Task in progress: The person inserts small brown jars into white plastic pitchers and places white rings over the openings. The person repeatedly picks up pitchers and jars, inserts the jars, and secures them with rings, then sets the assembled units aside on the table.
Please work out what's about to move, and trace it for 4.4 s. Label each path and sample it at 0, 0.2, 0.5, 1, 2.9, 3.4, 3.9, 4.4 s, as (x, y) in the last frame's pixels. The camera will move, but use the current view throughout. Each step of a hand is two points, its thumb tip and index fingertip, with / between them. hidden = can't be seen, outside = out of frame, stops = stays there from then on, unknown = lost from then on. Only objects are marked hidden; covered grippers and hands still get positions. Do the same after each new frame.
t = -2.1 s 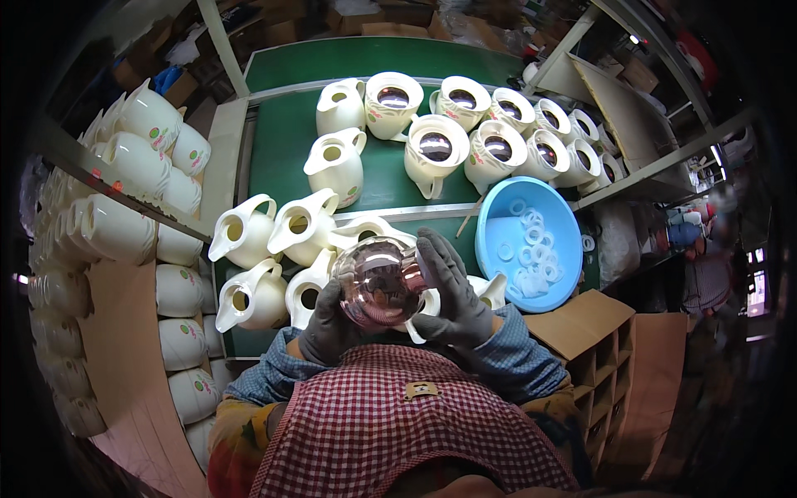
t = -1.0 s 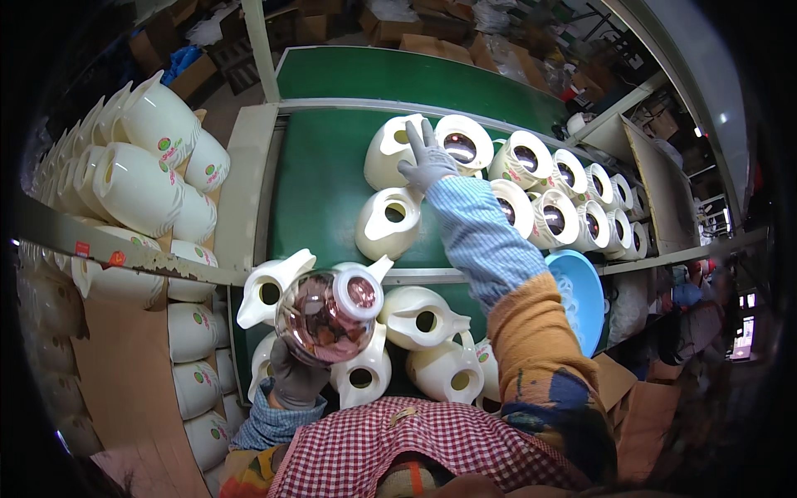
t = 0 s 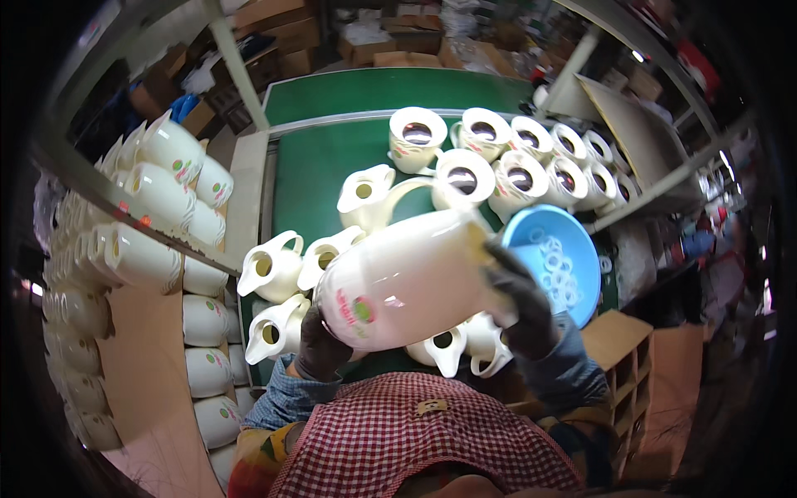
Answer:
white plastic pitcher: (405, 279) (420, 320) (433, 356) (425, 354) (349, 146) (360, 141) stops
shiny brown glass jar: (390, 328) (409, 338) (437, 353) (436, 346) (347, 136) (360, 133) stops
left hand: (322, 309)/(346, 277) (354, 295)/(386, 278) (385, 312)/(410, 294) (400, 320)/(417, 302) (340, 161)/(347, 148) (420, 203)/(440, 191) (482, 348)/(514, 339) (515, 385)/(530, 334)
right hand: (477, 314)/(479, 275) (457, 367)/(469, 334) (465, 400)/(479, 371) (464, 402)/(477, 377) (519, 424)/(513, 416) (513, 432)/(509, 420) (602, 446)/(605, 446) (628, 392)/(651, 360)

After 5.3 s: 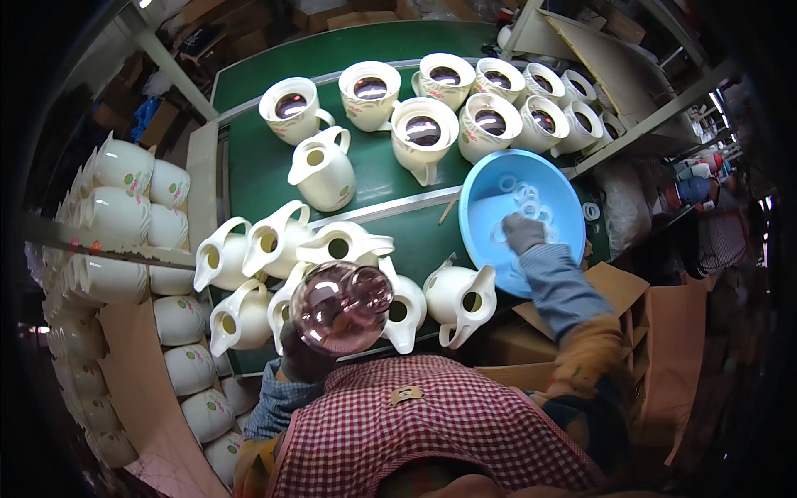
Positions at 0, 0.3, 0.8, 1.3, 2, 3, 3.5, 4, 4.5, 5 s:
white plastic pitcher: (323, 172) (323, 172) (323, 172) (323, 172) (323, 172) (375, 294) (363, 334) (363, 328) (336, 230) (348, 145)
shiny brown glass jar: (342, 306) (375, 303) (374, 310) (380, 321) (295, 293) (358, 315) (389, 324) (397, 322) (365, 211) (346, 138)
white silicone ring: hidden (439, 239) (411, 304) (413, 310) (309, 259) hidden hidden hidden hidden hidden
left hand: (307, 309)/(341, 274) (312, 311)/(365, 284) (322, 309)/(375, 288) (331, 304)/(381, 295) (235, 306)/(279, 268) (310, 295)/(331, 266) (310, 308)/(342, 277) (276, 303)/(327, 270) (270, 261)/(281, 230) (348, 168)/(357, 153)
right hand: (508, 228)/(504, 223) (451, 232)/(441, 206) (419, 330)/(425, 315) (403, 352)/(424, 301) (342, 201)/(346, 147) (420, 350)/(436, 304) (396, 393)/(411, 354) (403, 382)/(430, 312) (420, 343)/(432, 293) (483, 411)/(483, 394)

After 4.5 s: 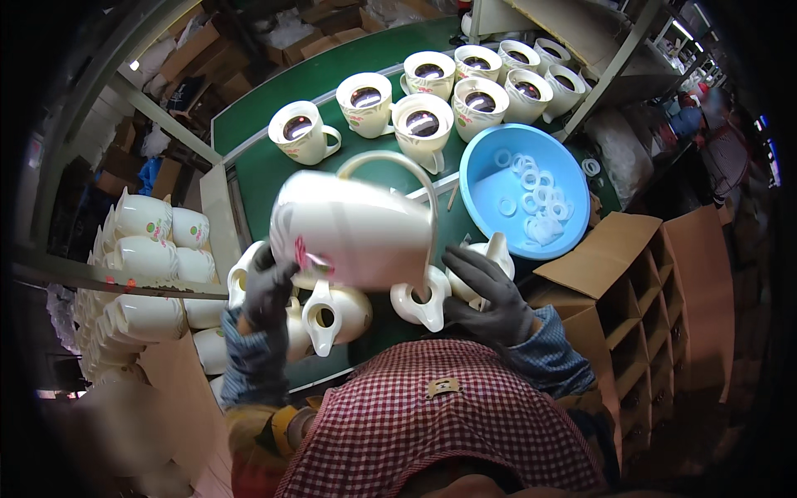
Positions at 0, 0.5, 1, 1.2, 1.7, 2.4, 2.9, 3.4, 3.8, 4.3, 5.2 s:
white plastic pitcher: (355, 232) (351, 158) (359, 148) (365, 152) stops
shiny brown glass jar: (378, 211) (348, 151) (362, 146) stops
shiny brown glass jar: hidden hidden hidden hidden hidden (548, 274) (409, 318) (415, 326) (398, 287) (412, 309) (371, 295)
white silicone ring: hidden hidden hidden hidden hidden hidden hidden hidden (449, 263) (445, 302) (390, 278)
left hand: (299, 264)/(304, 236) (354, 177)/(360, 162) (409, 191)/(421, 166) (455, 266)/(483, 243) (470, 309)/(496, 287) (480, 307)/(486, 251) (363, 322)/(397, 289) (363, 313)/(394, 283) (361, 309)/(393, 274) (363, 318)/(412, 290) (347, 295)/(374, 272)
right hand: (449, 312)/(449, 260) (527, 376)/(524, 360) (553, 370)/(545, 354) (672, 319)/(671, 309) (661, 325)/(669, 321) (585, 310)/(606, 254) (512, 182)/(513, 169) (503, 195)/(506, 193) (466, 242)/(450, 235) (454, 294)/(441, 271) (474, 302)/(483, 242)

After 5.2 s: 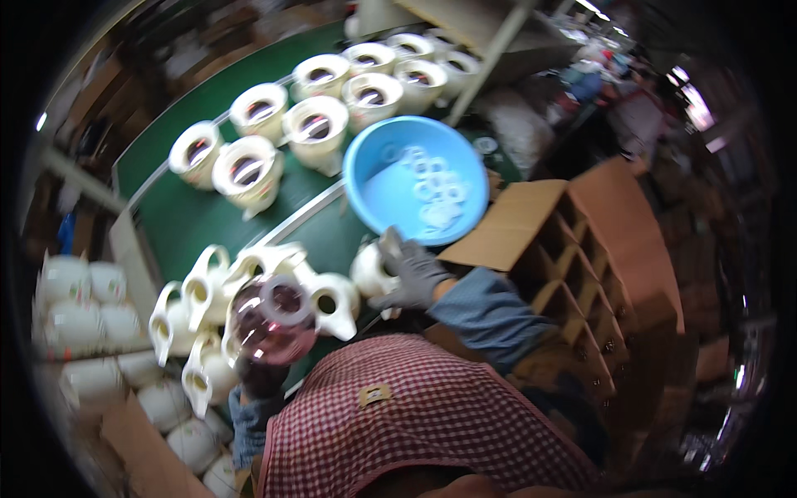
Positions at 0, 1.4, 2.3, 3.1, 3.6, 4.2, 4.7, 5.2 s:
white plastic pitcher: (374, 270) (327, 317) (335, 336) (281, 303) (156, 215) (161, 209) (165, 198) (165, 198)
shiny brown glass jar: (273, 320) hidden (363, 330) (317, 299) (148, 207) (148, 200) (158, 192) (158, 192)
left hand: (248, 325)/(272, 296) (280, 305)/(295, 286) (299, 308)/(318, 288) (234, 334)/(222, 301) (166, 228)/(159, 217) (160, 204)/(156, 195) (263, 253)/(273, 230) (304, 302)/(314, 279)
right hand: (380, 303)/(375, 242) (379, 361)/(367, 250) (382, 378)/(367, 280) (361, 345)/(342, 243) (362, 317)/(347, 278) (412, 290)/(410, 251) (619, 269)/(625, 270) (615, 304)/(621, 307)

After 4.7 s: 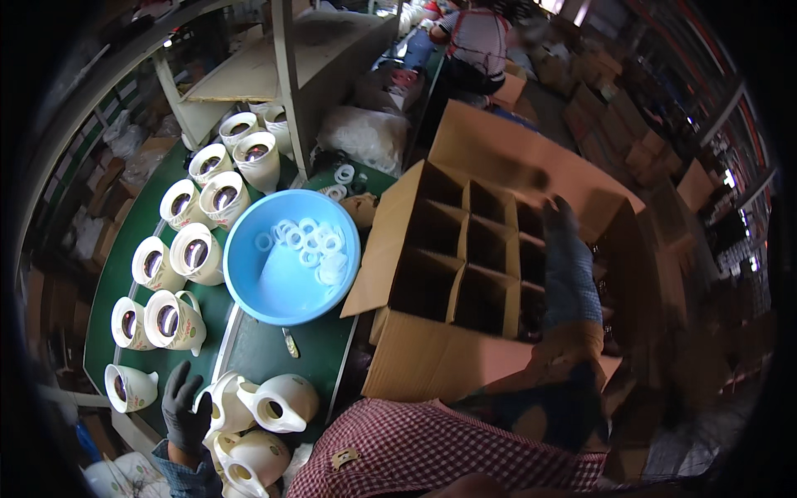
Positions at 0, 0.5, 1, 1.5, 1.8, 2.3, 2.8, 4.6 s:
shiny brown glass jar: hidden hidden (493, 192) (267, 440) (266, 455) (270, 458) (244, 449) (246, 454)
white silicone ring: hidden hidden hidden hidden hidden hidden (245, 384) outside
white silicone ring: hidden hidden hidden hidden hidden hidden (253, 379) outside
left hand: (200, 410)/(191, 392) (248, 431)/(238, 413) (281, 423)/(273, 400) (248, 468)/(261, 417) (236, 473)/(248, 436) (233, 480)/(243, 447) (218, 480)/(227, 433) (250, 475)/(233, 436)
right hand: (527, 200)/(536, 195) (551, 228)/(560, 225) (512, 198)/(520, 156) (298, 443)/(238, 416) (289, 252)/(293, 237) (291, 249)/(293, 239) (267, 378)/(249, 378) outside

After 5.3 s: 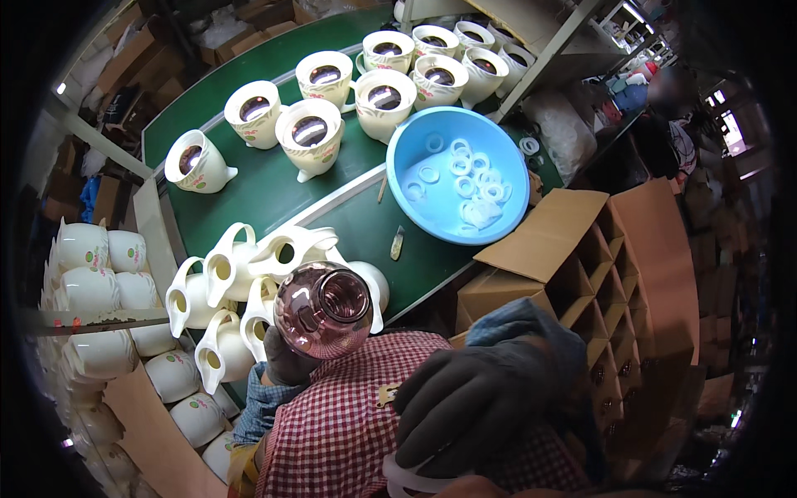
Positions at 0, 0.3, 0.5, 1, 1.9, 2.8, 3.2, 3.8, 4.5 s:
white plastic pitcher: (372, 286) (372, 286) (372, 286) (372, 286) (372, 286) (372, 286) (372, 286) (372, 286) (387, 271)
shiny brown glass jar: (324, 310) (325, 308) (327, 305) (331, 311) (336, 335) (339, 330) (335, 321) (332, 327) (273, 312)
white silicone ring: (417, 474) (415, 467) (410, 485) (356, 487) (372, 318) (383, 312) (373, 300) (355, 295) (292, 276)
white silicone ring: (420, 481) (422, 478) (422, 494) (404, 496) stops
left hand: (281, 321)/(319, 287) (273, 317)/(317, 278) (273, 324)/(315, 281) (279, 333)/(314, 286) (277, 343)/(331, 297) (298, 333)/(343, 304) (297, 327)/(336, 298) (285, 324)/(332, 296) (237, 332)/(260, 296)
right hand: (485, 476)/(437, 458) (486, 457)/(444, 458) (488, 474)/(443, 480) (450, 454)/(402, 460) (374, 315)/(357, 288) (372, 347)/(364, 284) (372, 328)/(361, 274) (368, 341)/(343, 263) (433, 298)/(437, 202)

